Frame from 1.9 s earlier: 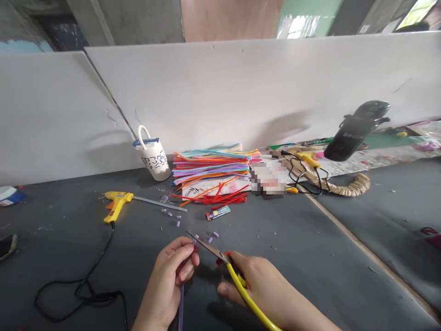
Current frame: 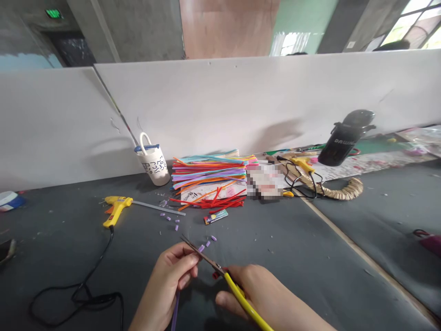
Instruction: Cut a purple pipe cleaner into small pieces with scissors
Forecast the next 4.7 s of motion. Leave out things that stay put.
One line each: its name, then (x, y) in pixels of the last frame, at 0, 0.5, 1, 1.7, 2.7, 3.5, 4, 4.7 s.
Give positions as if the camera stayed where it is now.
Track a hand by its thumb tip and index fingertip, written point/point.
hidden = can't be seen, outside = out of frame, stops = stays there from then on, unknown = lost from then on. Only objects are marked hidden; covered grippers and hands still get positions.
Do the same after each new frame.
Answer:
yellow-handled scissors: (226, 275) (228, 276) (238, 254) (228, 269) (225, 276) (225, 276) (228, 276) (236, 264)
purple pipe cleaner: (178, 294) (181, 295) (198, 297) (180, 296) (177, 297) (177, 296) (179, 297) (197, 302)
left hand: (200, 252)/(201, 262) (202, 253)/(202, 265) (219, 269)/(218, 282) (195, 248)/(195, 256) (197, 250)/(198, 260) (198, 251)/(198, 260) (199, 251)/(199, 261) (224, 271)/(223, 280)
right hand: (220, 297)/(231, 301) (221, 289)/(230, 307) (229, 278)/(220, 273) (218, 293)/(231, 286) (217, 300)/(237, 301) (219, 299)/(236, 306) (219, 290)/(235, 308) (229, 280)/(224, 279)

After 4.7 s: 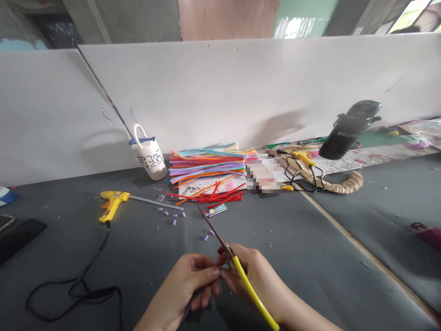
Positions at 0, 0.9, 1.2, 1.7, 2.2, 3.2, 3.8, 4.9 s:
yellow-handled scissors: (234, 258) (226, 268) (224, 270) (224, 270) (224, 270) (223, 269) (230, 255) (243, 234)
purple pipe cleaner: (194, 296) (178, 289) (177, 288) (176, 288) (177, 287) (176, 288) (177, 283) (173, 251)
left hand: (222, 266)/(221, 274) (195, 244)/(195, 254) (195, 246)/(196, 254) (196, 245)/(196, 253) (195, 246)/(196, 254) (196, 245)/(197, 253) (200, 245)/(199, 254) (189, 233)/(195, 237)
right hand: (228, 274)/(222, 274) (217, 292)/(232, 291) (217, 294)/(234, 296) (217, 295)/(237, 297) (217, 296)/(235, 299) (217, 291)/(234, 299) (221, 267)/(235, 282) (233, 242)/(247, 253)

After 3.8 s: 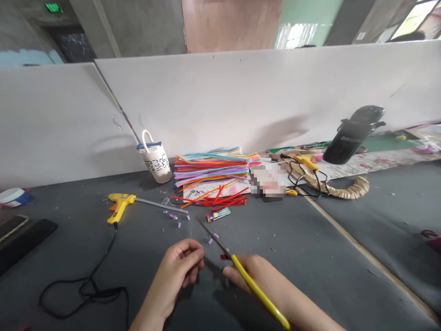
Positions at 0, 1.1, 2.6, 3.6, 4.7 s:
yellow-handled scissors: (234, 258) (247, 238) (229, 265) (223, 270) (234, 256)
purple pipe cleaner: (183, 285) (178, 253) (181, 277) (182, 277) (201, 288)
left hand: (204, 248)/(204, 256) (194, 237)/(200, 240) (195, 247)/(195, 253) (197, 247)/(197, 254) (219, 265)/(218, 274)
right hand: (226, 271)/(239, 286) (237, 246)/(251, 257) (218, 290)/(233, 279) (214, 291)/(232, 294) (226, 272)/(221, 272)

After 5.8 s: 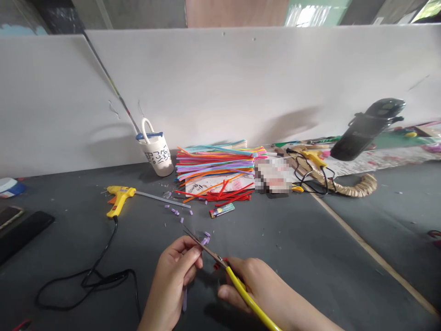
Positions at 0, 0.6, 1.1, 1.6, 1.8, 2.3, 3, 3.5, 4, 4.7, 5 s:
yellow-handled scissors: (228, 268) (227, 268) (229, 266) (239, 257) (239, 259) (232, 264) (229, 268) (228, 268) (230, 266) (241, 258) (243, 252)
purple pipe cleaner: (186, 279) (186, 278) (189, 283) (205, 286) (204, 288) (187, 276) (186, 277) (186, 277) (189, 282) (208, 285) (212, 270)
left hand: (199, 246)/(202, 250) (199, 244)/(201, 251) (201, 243)/(201, 258) (224, 261)/(223, 271) (225, 263)/(224, 270) (197, 241)/(197, 247) (200, 246)/(202, 251) (201, 244)/(202, 253) (201, 245)/(200, 255) (225, 265)/(225, 269) (221, 259)/(218, 264)
right hand: (217, 292)/(235, 290) (218, 290)/(234, 290) (221, 279)/(231, 295) (229, 269)/(227, 269) (231, 267)/(230, 271) (224, 286)/(233, 278) (222, 289)/(237, 292) (223, 288)/(237, 295) (222, 280)/(233, 297) (233, 266)/(232, 271) (229, 260)/(232, 261)

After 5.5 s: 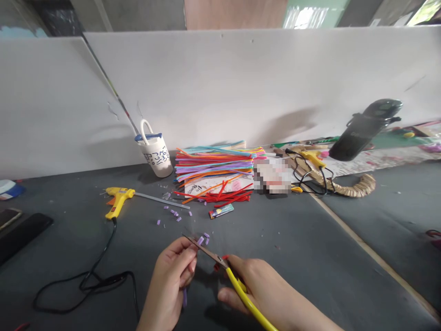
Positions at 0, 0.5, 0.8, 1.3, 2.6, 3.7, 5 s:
yellow-handled scissors: (228, 269) (227, 269) (226, 269) (226, 269) (242, 259) (226, 270) (230, 259)
purple pipe cleaner: (187, 273) (187, 274) (187, 274) (187, 274) (211, 279) (188, 271) (191, 271)
left hand: (195, 245)/(197, 253) (199, 247)/(199, 253) (199, 246)/(200, 251) (199, 245)/(199, 253) (223, 263)/(223, 270) (198, 247)/(200, 255) (205, 249)/(205, 261)
right hand: (220, 295)/(231, 285) (219, 291)/(233, 292) (220, 290)/(234, 293) (220, 289)/(233, 294) (229, 266)/(230, 271) (218, 295)/(234, 296) (223, 275)/(230, 282)

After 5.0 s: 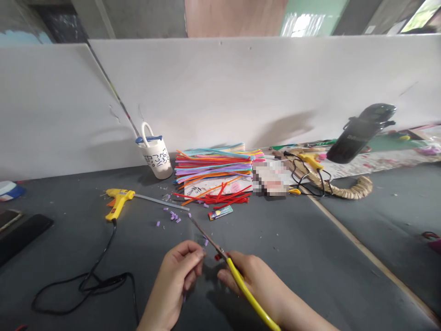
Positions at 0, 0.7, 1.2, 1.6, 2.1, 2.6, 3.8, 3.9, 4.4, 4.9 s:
yellow-handled scissors: (229, 260) (235, 253) (225, 271) (225, 271) (227, 269) (239, 258) (225, 270) stops
purple pipe cleaner: (190, 272) (198, 265) (190, 266) (191, 265) (191, 267) (214, 275) (194, 259) stops
left hand: (204, 250)/(204, 262) (208, 252)/(206, 260) (196, 250)/(199, 255) (197, 249)/(201, 253) (199, 247)/(201, 257) (223, 264)/(222, 274) (198, 248)/(200, 253) (198, 247)/(201, 252) (198, 246)/(201, 251) (199, 246)/(200, 256)
right hand: (221, 276)/(228, 283) (223, 273)/(231, 270) (217, 295)/(233, 294) (217, 293)/(234, 295) (219, 285)/(230, 299) (228, 272)/(225, 270) (216, 295)/(233, 295) (217, 295)/(234, 295) (217, 294)/(232, 296) (220, 283)/(232, 296)

